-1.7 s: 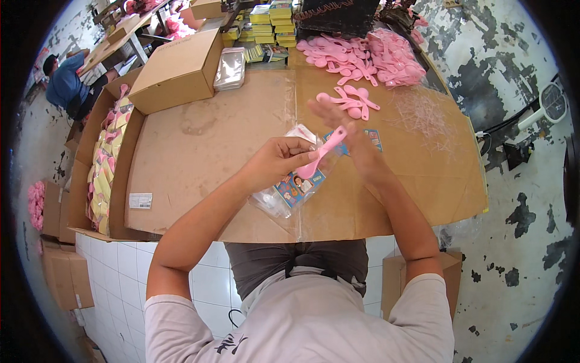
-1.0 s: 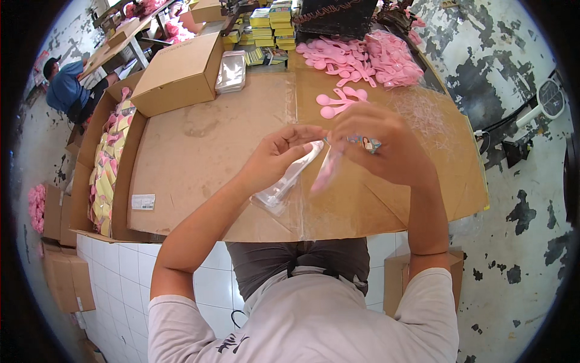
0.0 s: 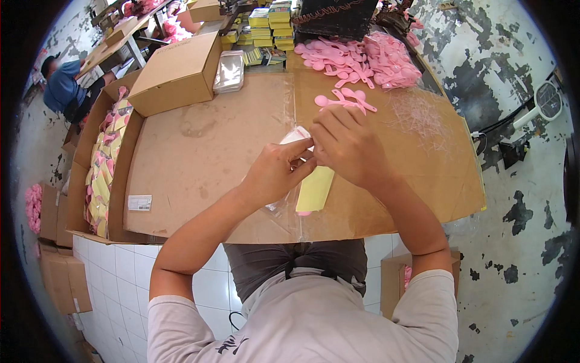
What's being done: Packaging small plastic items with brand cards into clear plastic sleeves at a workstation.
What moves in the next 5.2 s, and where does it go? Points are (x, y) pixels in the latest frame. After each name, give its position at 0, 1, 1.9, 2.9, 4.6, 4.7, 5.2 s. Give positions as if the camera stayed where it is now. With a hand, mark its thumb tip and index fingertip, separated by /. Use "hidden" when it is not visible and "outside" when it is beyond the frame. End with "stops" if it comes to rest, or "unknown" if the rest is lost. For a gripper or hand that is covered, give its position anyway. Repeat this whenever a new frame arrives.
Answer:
pink plastic scoop: (305, 212) (318, 209) (318, 188) (320, 189) hidden hidden hidden
blue brand card with yellow back: (314, 190) (322, 186) (318, 163) (321, 167) hidden hidden hidden
clear plastic sleeve: (315, 183) (322, 179) (318, 161) (322, 167) hidden hidden hidden
blue brand card with yellow back: hidden (365, 141) hidden hidden (365, 139) (365, 138) (311, 154)
left hand: (314, 162)/(316, 141) (317, 161)/(321, 147) (305, 137)/(310, 129) (298, 138)/(310, 139) (286, 141)/(278, 137) (285, 141)/(279, 136) (289, 142)/(286, 137)
right hand: (321, 141)/(321, 130) (397, 132)/(395, 125) (326, 152)/(319, 138) (338, 146)/(331, 144) (362, 133)/(362, 124) (362, 129)/(362, 123) (320, 153)/(318, 148)

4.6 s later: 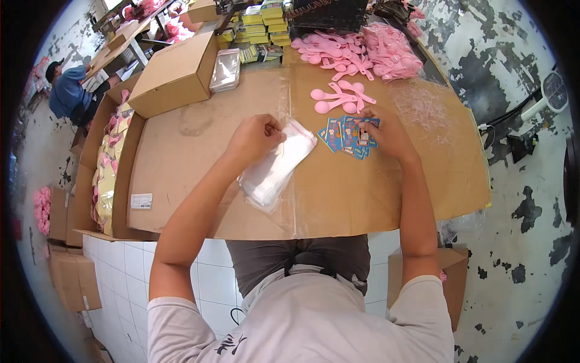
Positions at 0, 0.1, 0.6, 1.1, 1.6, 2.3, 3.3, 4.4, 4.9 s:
blue brand card with yellow back: (364, 132) (364, 131) (305, 150) (306, 155) (306, 159) (325, 124) stops
clear plastic sleeve: (278, 163) (279, 164) (277, 166) (271, 153) (275, 157) (282, 160) (286, 160) stops
left hand: (283, 137)/(276, 133) (282, 136)/(276, 132) (285, 138)/(283, 133) (269, 117)/(269, 117) (277, 124)/(278, 123) (292, 131)/(288, 113) (298, 143)/(300, 122) stops
right hand: (362, 126)/(361, 118) (361, 122)/(361, 116) (316, 148)/(314, 143) (322, 156)/(312, 149) (316, 160)/(308, 153) (338, 127)/(336, 111) stops

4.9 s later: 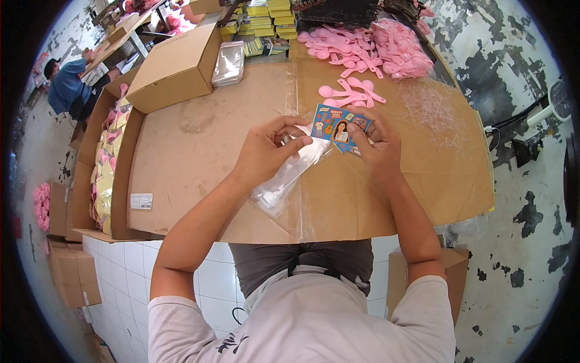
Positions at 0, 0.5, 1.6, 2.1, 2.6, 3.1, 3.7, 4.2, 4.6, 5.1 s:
pink plastic scoop: (342, 102) (342, 102) (342, 102) (342, 102) (331, 101) (333, 129) (306, 161) (326, 186) (329, 182) (319, 160)
blue brand card with yellow back: (335, 126) (317, 152) (309, 145) (302, 160) (294, 154) (298, 160) (299, 181) (327, 187) (338, 191) (316, 190)
clear plastic sleeve: (293, 161) (296, 166) (302, 156) (300, 162) (295, 153) (299, 158) (309, 171) (338, 195) (350, 208) (321, 177)
left hand: (307, 142)/(306, 125) (309, 147)/(308, 125) (310, 147)/(309, 122) (309, 150)/(311, 129) (306, 139)/(307, 121) (309, 141)/(311, 127) (314, 151)/(325, 135) (308, 147)/(317, 123) (329, 236)/(351, 208) (319, 152)/(329, 150)
right hand: (349, 128)/(347, 110) (334, 145)/(325, 130) (328, 140)/(327, 115) (325, 144)/(322, 138) (354, 100)/(347, 93) (350, 119)/(340, 113) (348, 129)/(320, 104) (332, 145)/(329, 137) (360, 132)/(357, 125) (355, 154)/(346, 136)

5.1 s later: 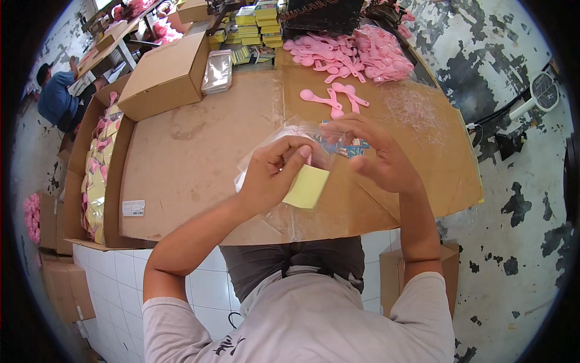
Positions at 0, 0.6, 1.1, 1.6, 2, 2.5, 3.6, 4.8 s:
pink plastic scoop: (309, 159) (302, 157) (305, 159) (306, 150) (306, 146) (307, 138) (316, 185) (321, 178)
blue brand card with yellow back: (307, 187) (299, 180) (304, 185) (306, 174) (307, 168) (306, 161) (310, 162) (312, 152)
clear plastic sleeve: (312, 174) (300, 173) (305, 174) (306, 166) (307, 163) (306, 157) (310, 162) (313, 154)
left hand: (308, 153)/(317, 151) (299, 147)/(304, 131) (302, 150)/(307, 129) (297, 142)/(298, 122) (295, 136)/(295, 120) (297, 139)/(302, 132) (293, 140)/(301, 136) (291, 142)/(295, 130)
right hand: (343, 153)/(333, 136) (317, 137)/(315, 125) (350, 106)/(351, 105) (427, 111)/(421, 99) (318, 151)/(308, 133) (319, 138)/(313, 131) (321, 143)/(316, 138) (324, 146)/(311, 120)

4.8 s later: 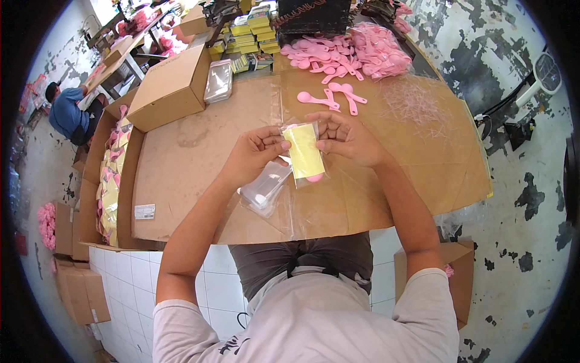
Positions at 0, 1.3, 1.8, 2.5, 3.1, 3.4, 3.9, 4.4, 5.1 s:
pink plastic scoop: (314, 100) (314, 100) (314, 100) (314, 100) (314, 100) (311, 100) (319, 129) (315, 139) (295, 169)
blue brand card with yellow back: hidden (350, 133) (326, 129) (310, 150) (288, 154) (288, 154) (286, 158) (285, 165) (293, 171)
clear plastic sleeve: hidden (276, 169) (277, 161) (292, 167) (287, 158) (288, 155) (286, 159) (292, 160) (294, 165)
left hand: (287, 144)/(292, 132) (280, 136)/(271, 128) (287, 132)/(287, 121) (303, 151)/(305, 131) (294, 137)/(294, 123) (295, 136)/(295, 124) (294, 140)/(296, 130) (296, 144)/(298, 136) (299, 138)/(309, 131)
right hand: (318, 146)/(305, 121) (351, 130)/(353, 121) (333, 124)/(333, 115) (315, 139)/(311, 129) (331, 106)/(329, 98) (329, 103)/(325, 96) (342, 117)/(331, 119) (334, 124)/(324, 124) (312, 142)/(309, 139)

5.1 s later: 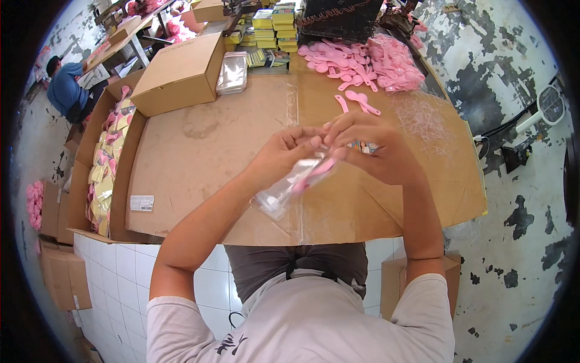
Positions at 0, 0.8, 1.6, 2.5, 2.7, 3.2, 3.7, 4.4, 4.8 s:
pink plastic scoop: (314, 174) (316, 194) (308, 195) (313, 182) (325, 182) (322, 183) (324, 183) (178, 111) hidden
blue brand card with yellow back: (314, 176) (319, 173) (313, 174) (314, 160) (320, 159) (321, 161) (320, 159) (159, 112) hidden
clear plastic sleeve: (313, 170) (320, 166) (315, 168) (316, 153) (320, 159) (320, 161) (320, 161) (165, 112) hidden
left hand: (319, 143)/(327, 137) (327, 150)/(333, 130) (321, 152)/(324, 136) (311, 135)/(315, 132) (309, 138)/(312, 134) (302, 144)/(310, 137) (306, 142)/(310, 137) (159, 134)/(162, 124) (274, 145)/(269, 132)
right hand: (338, 149)/(335, 146) (335, 126)/(337, 113) (390, 109)/(389, 108) (328, 142)/(322, 135) (334, 139)/(328, 134) (339, 139)/(332, 136) (336, 145)/(330, 133) (354, 142)/(353, 129) (359, 143)/(360, 129)

